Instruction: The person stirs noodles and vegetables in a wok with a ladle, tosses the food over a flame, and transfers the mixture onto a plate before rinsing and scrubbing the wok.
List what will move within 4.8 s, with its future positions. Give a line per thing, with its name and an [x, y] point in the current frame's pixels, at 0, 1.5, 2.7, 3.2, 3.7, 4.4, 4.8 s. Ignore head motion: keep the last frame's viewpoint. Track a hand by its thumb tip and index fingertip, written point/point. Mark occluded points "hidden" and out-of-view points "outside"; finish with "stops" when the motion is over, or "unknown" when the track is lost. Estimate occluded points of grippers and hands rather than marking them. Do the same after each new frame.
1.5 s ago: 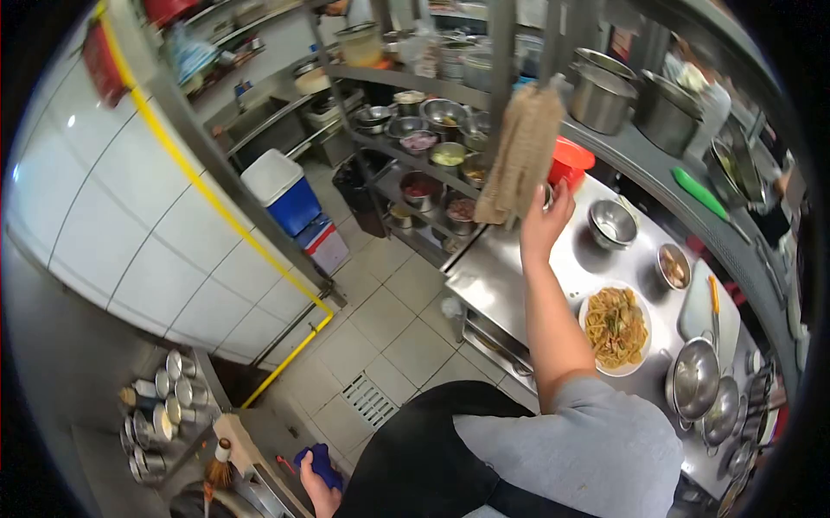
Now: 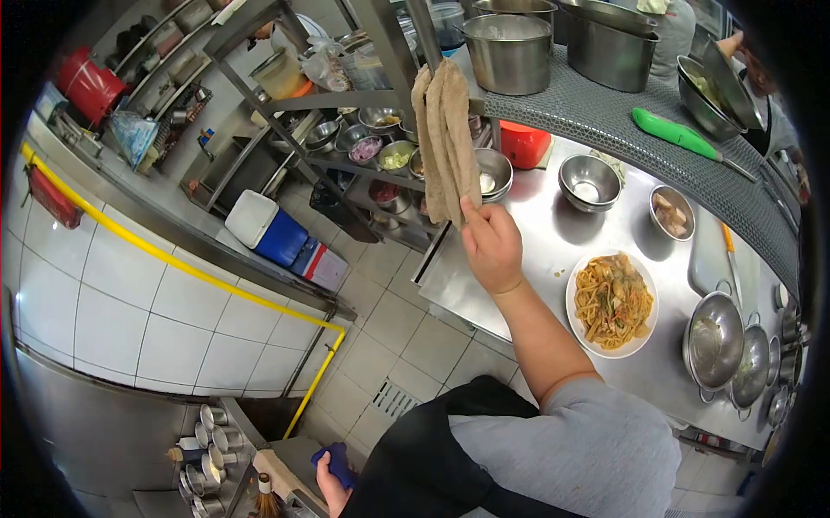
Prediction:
brown towel: [444, 142] [437, 135] [428, 137] [428, 137] hidden hidden hidden
dark blue cloth: [337, 462] [330, 441] [335, 429] [388, 484] outside outside outside
left hand: [322, 451]/[336, 447] [321, 428]/[330, 426] [337, 415]/[345, 415] [362, 425]/[360, 428] outside outside outside
right hand: [469, 226]/[467, 204] [382, 182]/[414, 142] [440, 361]/[439, 347] [419, 357]/[416, 348] [336, 444]/[332, 440] outside outside

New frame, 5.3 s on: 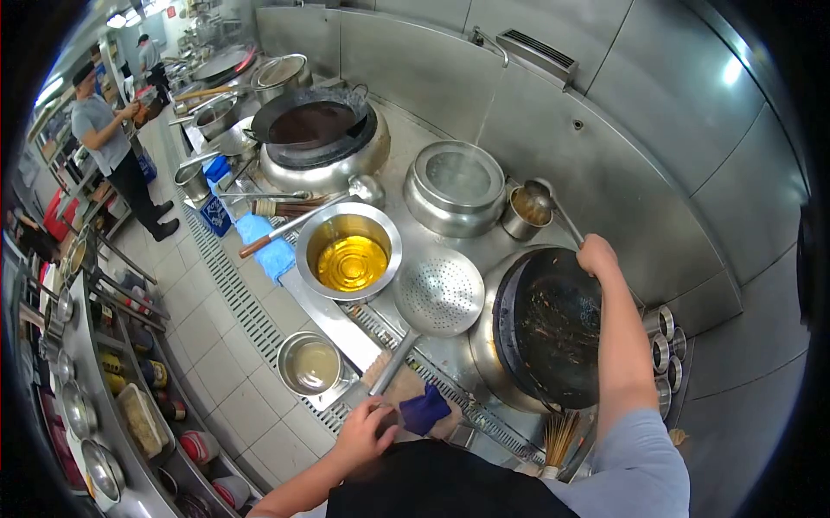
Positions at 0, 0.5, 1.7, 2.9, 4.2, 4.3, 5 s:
steel ladle with wooden handle: [562, 215] [479, 207] [510, 193] [617, 377] [472, 204] [481, 205] [614, 348]
left hand: [395, 428]/[390, 408] [330, 412]/[324, 402] [278, 460]/[273, 459] [461, 475]/[469, 466] [331, 447]/[325, 450] [352, 450]/[339, 449] [552, 422]/[552, 407]
right hand: [581, 252]/[582, 254] [496, 222]/[496, 227] [513, 234]/[513, 239] [636, 432]/[632, 418] [485, 214]/[483, 218] [500, 216]/[493, 220] [626, 390]/[616, 387]

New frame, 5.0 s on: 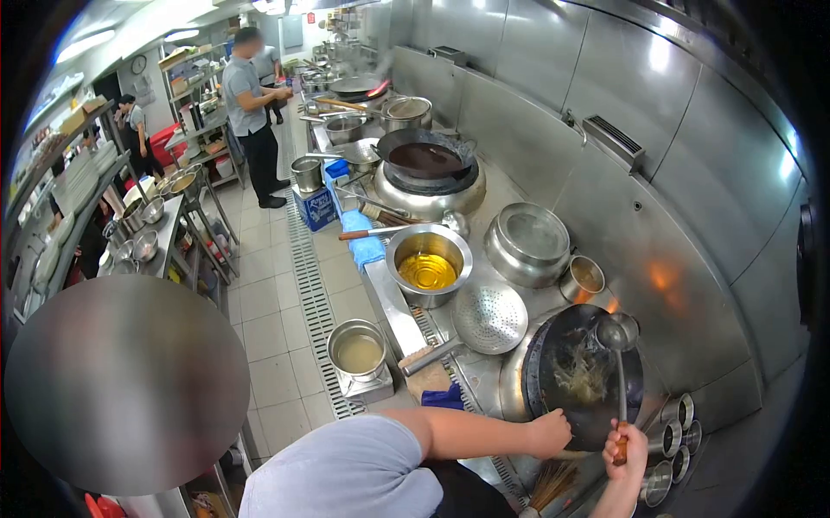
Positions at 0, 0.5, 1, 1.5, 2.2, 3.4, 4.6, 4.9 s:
steel ladle with wooden handle: [621, 383] [653, 363] [567, 245] [544, 248] [620, 396] [585, 504] [563, 512] [563, 512]
bamboo wok brush: [550, 487] [550, 487] [550, 487] [550, 487] [550, 487] [550, 487] [614, 395] [600, 331]
left hand: [549, 447]/[554, 434] [552, 447]/[556, 434] [456, 406]/[461, 392] [413, 360]/[416, 348] [486, 409]/[490, 402] [497, 470]/[497, 462] [460, 378]/[460, 374] [421, 396]/[418, 392]
right hand: [624, 425]/[616, 421] [631, 410]/[629, 406] [566, 281]/[564, 285] [558, 262]/[549, 263] [581, 470]/[592, 456] outside [599, 449]/[623, 429] [588, 355]/[594, 354]

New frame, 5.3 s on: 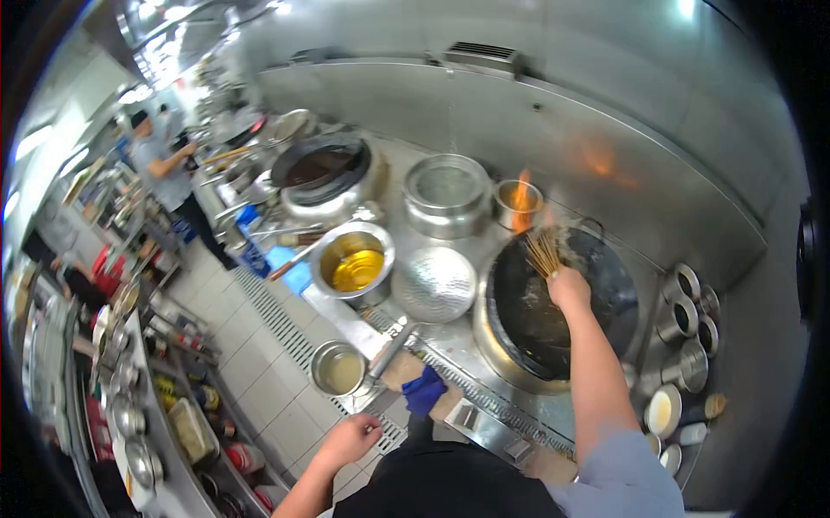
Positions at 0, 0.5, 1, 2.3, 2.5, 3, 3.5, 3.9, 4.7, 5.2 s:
bamboo wok brush: [546, 256] [568, 275] [564, 263] [601, 284] [553, 307] [576, 328] [579, 294] [564, 287] [547, 271] [526, 274]
left hand: [375, 428]/[371, 424] [415, 428]/[411, 422] [406, 414]/[404, 411] [539, 376]/[529, 373] [536, 379]/[531, 370] [513, 394]/[531, 359] stops
right hand: [551, 284]/[557, 286] [581, 298]/[587, 298] [570, 289]/[577, 293] [599, 314]/[601, 316] [570, 334]/[571, 335] [594, 333]/[596, 334] [603, 304]/[601, 300] [589, 303]/[586, 300] [562, 295]/[567, 293] [541, 294]/[544, 300]

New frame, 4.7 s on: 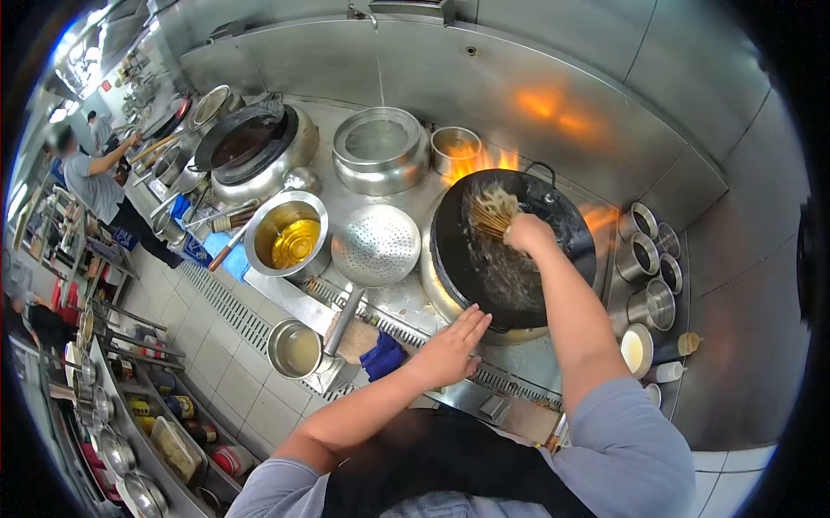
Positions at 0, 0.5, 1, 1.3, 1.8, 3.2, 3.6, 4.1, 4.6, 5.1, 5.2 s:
bamboo wok brush: [494, 218] [471, 223] [478, 277] [476, 192] [495, 216] [551, 221] [538, 214] [498, 203] [478, 234] [466, 260] [475, 244]
right hand: [513, 242]/[518, 240] [490, 244]/[495, 249] [512, 288]/[519, 286] [490, 227]/[492, 219] [516, 244]/[520, 239] [576, 239]/[575, 230] [542, 246]/[543, 251] [508, 234]/[513, 231] [499, 260]/[503, 257] [489, 276]/[495, 268] [496, 257]/[502, 253]

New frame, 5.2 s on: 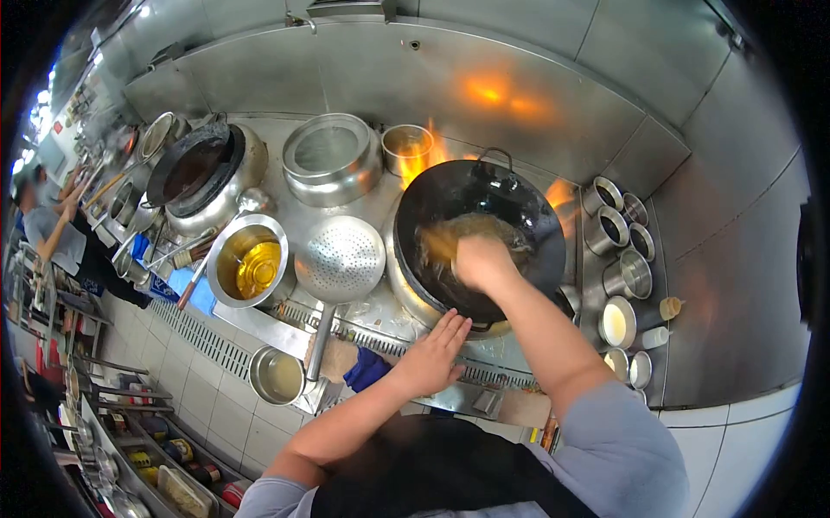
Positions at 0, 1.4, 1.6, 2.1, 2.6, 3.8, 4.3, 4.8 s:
steel ladle with wooden handle: [554, 418] [554, 418] [554, 418] [554, 418] [554, 418] [554, 418] [554, 418] [652, 431]
black two-handled wok: [480, 241] [480, 240] [483, 240] [482, 246] [494, 290] [469, 194] [492, 274] [492, 246]
bamboo wok brush: [441, 246] [488, 294] [537, 189] [544, 258] [587, 367] [536, 384] [546, 369] [546, 369]
left hand: [458, 363]/[465, 319] [457, 359]/[465, 318] [463, 358]/[468, 316] [485, 335]/[473, 329] [497, 385]/[477, 384] [506, 187]/[490, 197] [514, 361]/[495, 360] [498, 336]/[485, 329]
right hand: [465, 256]/[470, 250] [513, 309]/[519, 307] [560, 215]/[562, 205] [570, 288]/[567, 261] [609, 404]/[609, 368] [538, 419]/[547, 388] [542, 405]/[555, 380] [556, 416]/[563, 404]

